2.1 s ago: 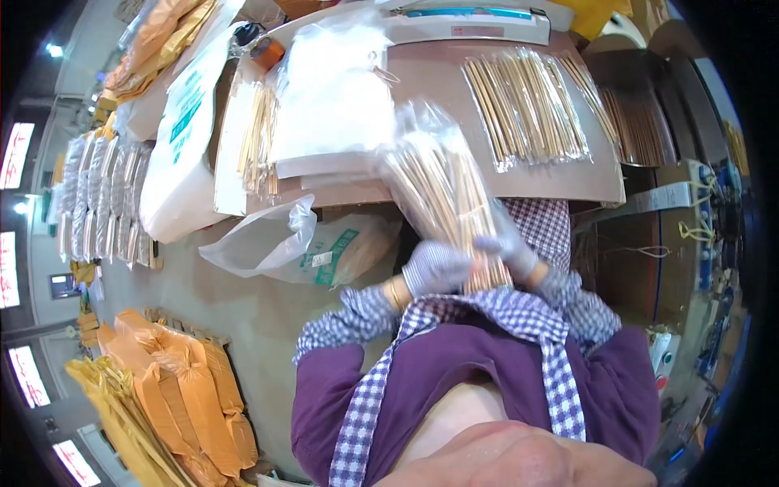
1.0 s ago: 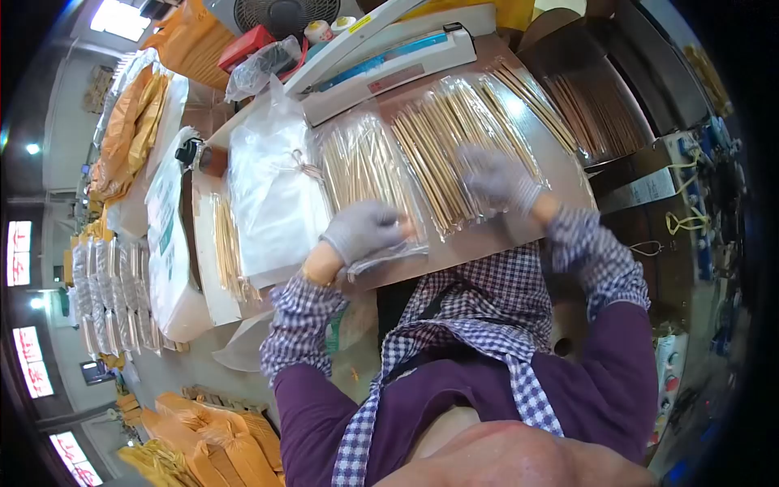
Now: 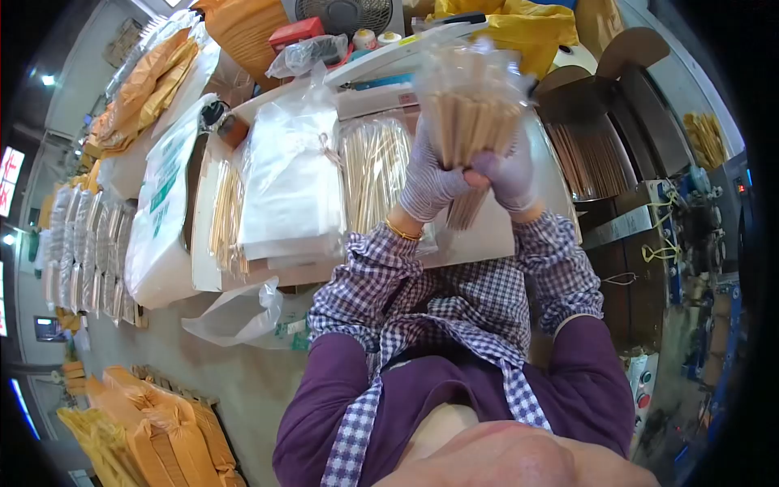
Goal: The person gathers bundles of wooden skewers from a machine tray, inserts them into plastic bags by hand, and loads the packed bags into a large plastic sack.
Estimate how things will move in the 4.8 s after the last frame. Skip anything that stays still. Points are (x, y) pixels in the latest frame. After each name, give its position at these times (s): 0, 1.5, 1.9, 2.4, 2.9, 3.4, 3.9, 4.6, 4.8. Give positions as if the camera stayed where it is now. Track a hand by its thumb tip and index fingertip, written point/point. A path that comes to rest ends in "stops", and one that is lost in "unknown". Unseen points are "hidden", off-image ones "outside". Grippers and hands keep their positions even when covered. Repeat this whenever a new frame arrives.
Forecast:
clear plastic bag of skewers: (377, 174) (409, 244) (434, 198) (421, 122) (429, 144) (458, 138) (454, 143) (459, 130) (459, 130)
bundle of wrapped wooden skewers: (472, 128) (431, 276) hidden hidden hidden hidden hidden hidden hidden
white heat sealer with lever: (383, 71) (383, 71) (383, 71) (383, 71) (383, 71) (400, 61) (402, 77) (403, 71) (402, 71)
left hand: (473, 174)/(448, 118) (436, 322)/(438, 316) (398, 203)/(403, 181) (312, 87)/(304, 93) (422, 170)/(374, 119) (423, 103)/(427, 96) (415, 98)/(424, 102) (202, 307)/(181, 312) (190, 316)/(173, 326)
right hand: (474, 157)/(477, 99) (449, 311)/(453, 277) (453, 172)/(443, 154) (477, 98)/(476, 92) (490, 59)/(486, 57) (473, 12)/outside (470, 74)/(462, 43) (473, 66)/(467, 38) (474, 64)/(468, 37)

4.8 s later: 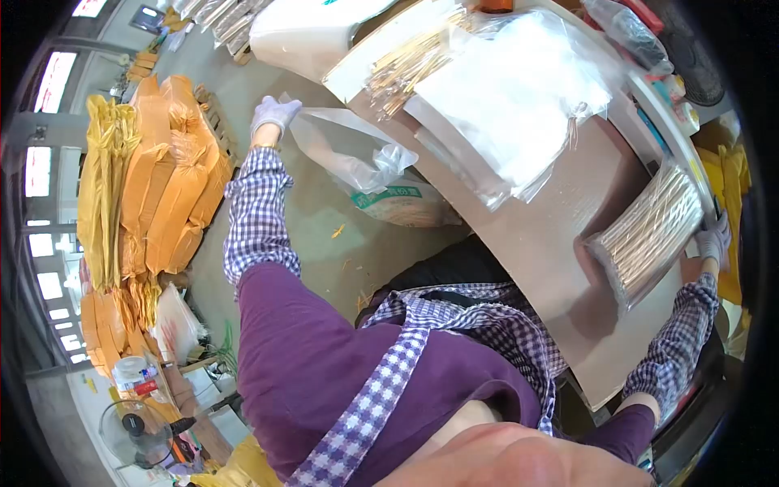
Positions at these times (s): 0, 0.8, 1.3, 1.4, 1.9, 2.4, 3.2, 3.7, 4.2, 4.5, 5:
clear plastic bag of skewers: (645, 231) (614, 234) (453, 116) (424, 118) (386, 174) hidden hidden hidden hidden hidden hidden
large translucent plastic sack: (371, 170) (367, 177) (353, 200) (340, 206) (309, 190) (332, 201) (342, 152) stops
white heat sealer with lever: (667, 140) (678, 163) stops
bundle of wrapped wooden skewers: (658, 390) (658, 390) (658, 390) (658, 390) (658, 390) (658, 390) (658, 390) (653, 354) (681, 349) (684, 336) (600, 264)
left hand: (294, 102)/(266, 96) (276, 150)/(281, 146) (285, 160)/(290, 157) (278, 165)/(288, 163) (259, 180)/(275, 172) (260, 173)/(272, 163) (514, 265)/(525, 239) (669, 346)/(675, 319) (694, 343)/(689, 321) (693, 313)/(690, 303) (587, 227)/(579, 174)
right hand: (707, 222)/(727, 207) (632, 245)/(632, 238) (441, 167)/(441, 156) (389, 161)/(391, 145) (379, 192)/(380, 189) (386, 231)/(387, 215) (635, 263)/(669, 250) (669, 376)/(671, 388) (696, 355)/(687, 332) (698, 333)/(700, 299) (624, 277)/(649, 273)

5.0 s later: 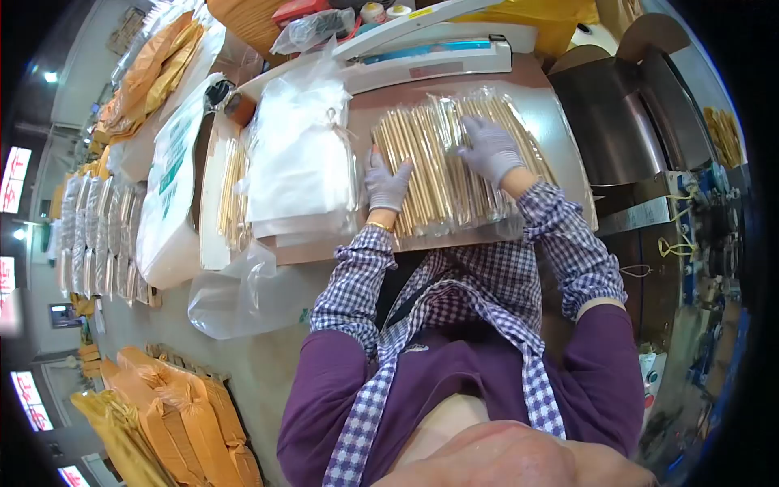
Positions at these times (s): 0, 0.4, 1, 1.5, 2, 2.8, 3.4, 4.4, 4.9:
bundle of wrapped wooden skewers: (432, 168) (418, 177) (359, 132) (383, 216) (421, 263) (415, 267) (418, 286) (388, 153) (385, 156)
small bundle of wrapped wooden skewers: hidden (498, 150) (498, 150) (498, 150) (498, 150) (498, 150) (498, 150) (498, 150) (467, 157)
clear plastic bag of skewers: hidden hidden hidden hidden hidden (333, 192) (337, 176) (390, 159) (389, 163)
left hand: (410, 163)/(371, 147) (402, 151)/(376, 146) (384, 165)/(368, 100) (410, 248)/(420, 183) (410, 240)/(418, 229) (323, 191)/(310, 181) (346, 199)/(347, 200) (435, 206)/(423, 198) (457, 123)/(457, 129)
right hand: (461, 149)/(474, 121) (412, 141)/(444, 117) (387, 156)/(398, 85) (380, 223)/(404, 132) (406, 214)/(393, 211) (361, 221)/(363, 219) (400, 231)/(392, 239) (451, 228)/(445, 215) (456, 125)/(471, 122)

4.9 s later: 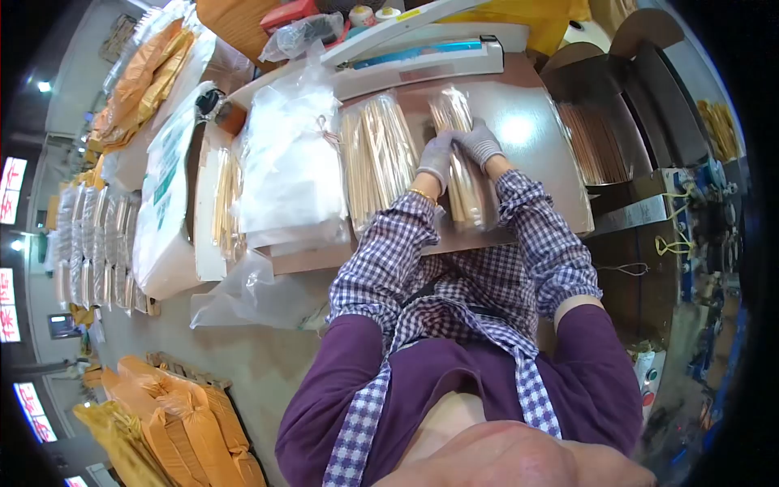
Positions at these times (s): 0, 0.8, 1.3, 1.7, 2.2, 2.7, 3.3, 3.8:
white heat sealer with lever: (411, 51) (411, 51) (411, 51) (411, 51) (411, 51) (411, 51) (411, 51) (389, 42)
small bundle of wrapped wooden skewers: (460, 161) (465, 258) (426, 290) (439, 285) hidden hidden hidden hidden
clear plastic bag of skewers: (380, 164) (380, 164) (377, 165) (390, 196) (418, 186) (388, 110) (419, 143) (458, 121)
left hand: (449, 127)/(450, 132) (472, 247)/(489, 220) (382, 220)/(375, 201) (425, 268)/(424, 262) (365, 187)/(372, 174) (236, 47)/(247, 40) (383, 179)/(303, 111) (424, 103)/(424, 81)
right hand: (448, 129)/(464, 125) (459, 209)/(479, 132) (395, 244)/(389, 245) (436, 256)/(431, 236) (442, 134)/(430, 124) outside/(436, 2) (480, 62)/(476, 58) outside

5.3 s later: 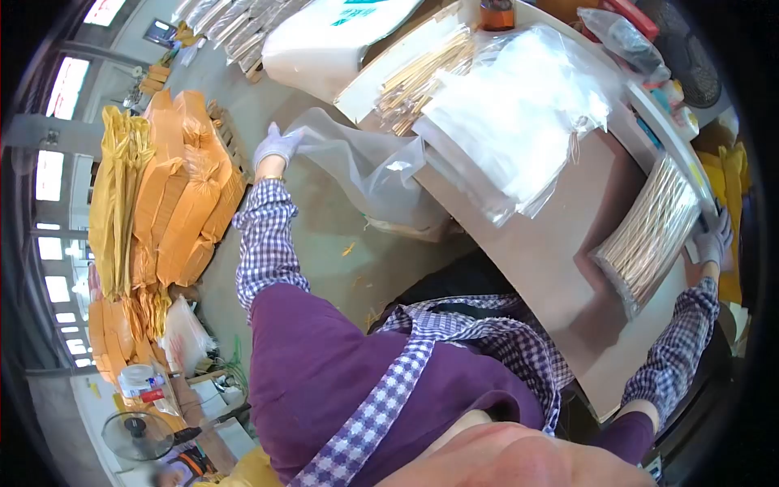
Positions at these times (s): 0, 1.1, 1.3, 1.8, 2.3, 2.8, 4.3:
large translucent plastic sack: (371, 177) (349, 183) (359, 189) (330, 175) (358, 211) (375, 180) (375, 180)
white heat sealer with lever: (667, 144) (682, 177) stops
clear plastic bag of skewers: (648, 234) (533, 134) (404, 105) (376, 152) hidden hidden hidden
left hand: (296, 136)/(272, 122) (290, 177)/(294, 159) (293, 181)/(295, 163) (282, 185)/(281, 164) (280, 170)/(280, 152) (417, 176)/(427, 152) (590, 207)/(594, 199)
right hand: (707, 226)/(725, 207) (545, 128)/(544, 111) (415, 91)/(405, 81) (364, 177)/(349, 166) (380, 195)/(370, 179) (573, 427)/(581, 423) (565, 440)/(568, 439)

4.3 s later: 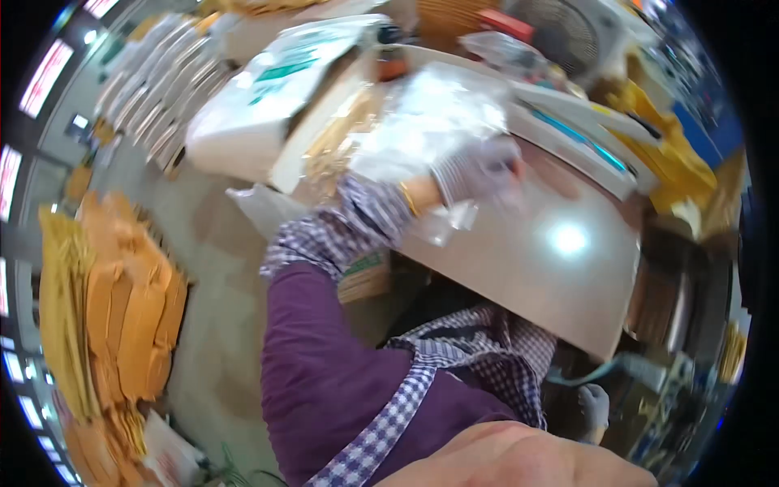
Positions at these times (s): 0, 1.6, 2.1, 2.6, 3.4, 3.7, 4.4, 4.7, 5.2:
bundle of wrapped wooden skewers: (655, 304) (624, 293) (630, 265) (556, 239) (525, 244) (523, 234) (583, 212) (536, 222) (504, 316)
left hand: (511, 182)/(512, 175) (639, 277)/(635, 248) (661, 257)/(646, 239) (584, 216)/(569, 193) (534, 210)/(515, 192) (540, 203)/(525, 200) (574, 274)/(583, 164) (542, 273)/(555, 203) (508, 279)/(530, 293)
right hand: (586, 391)/(587, 390) (663, 291)/(675, 302) (671, 260)/(654, 252) (603, 228)/(616, 222) (537, 224)/(560, 217) (537, 204)/(568, 203) (585, 262)/(618, 194) (537, 243)/(572, 198) (531, 272)/(519, 260)

